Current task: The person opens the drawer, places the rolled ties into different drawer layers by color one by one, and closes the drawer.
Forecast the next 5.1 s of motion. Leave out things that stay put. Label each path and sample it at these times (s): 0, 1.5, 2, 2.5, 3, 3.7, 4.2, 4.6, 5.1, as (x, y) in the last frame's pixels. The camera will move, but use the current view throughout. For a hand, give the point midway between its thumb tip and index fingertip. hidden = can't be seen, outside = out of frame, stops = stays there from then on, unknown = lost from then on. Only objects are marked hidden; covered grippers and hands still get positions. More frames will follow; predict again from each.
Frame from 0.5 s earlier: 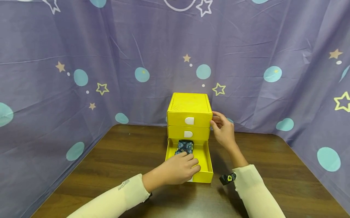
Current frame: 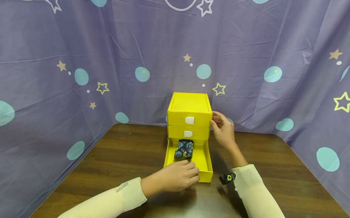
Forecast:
yellow drawer with white pull tab: (189, 161) (188, 160) (189, 159) (188, 158) (188, 158) (188, 155) (189, 154) (189, 153) (188, 150)
left hand: (191, 178) (187, 181) (187, 180) (187, 177) (187, 175) (187, 170) (187, 169) (186, 167) (185, 162)

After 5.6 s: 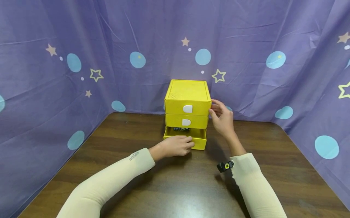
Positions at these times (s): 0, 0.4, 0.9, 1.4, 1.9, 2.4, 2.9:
left hand: (183, 147) (184, 144) (185, 142) (184, 141) (185, 140) stops

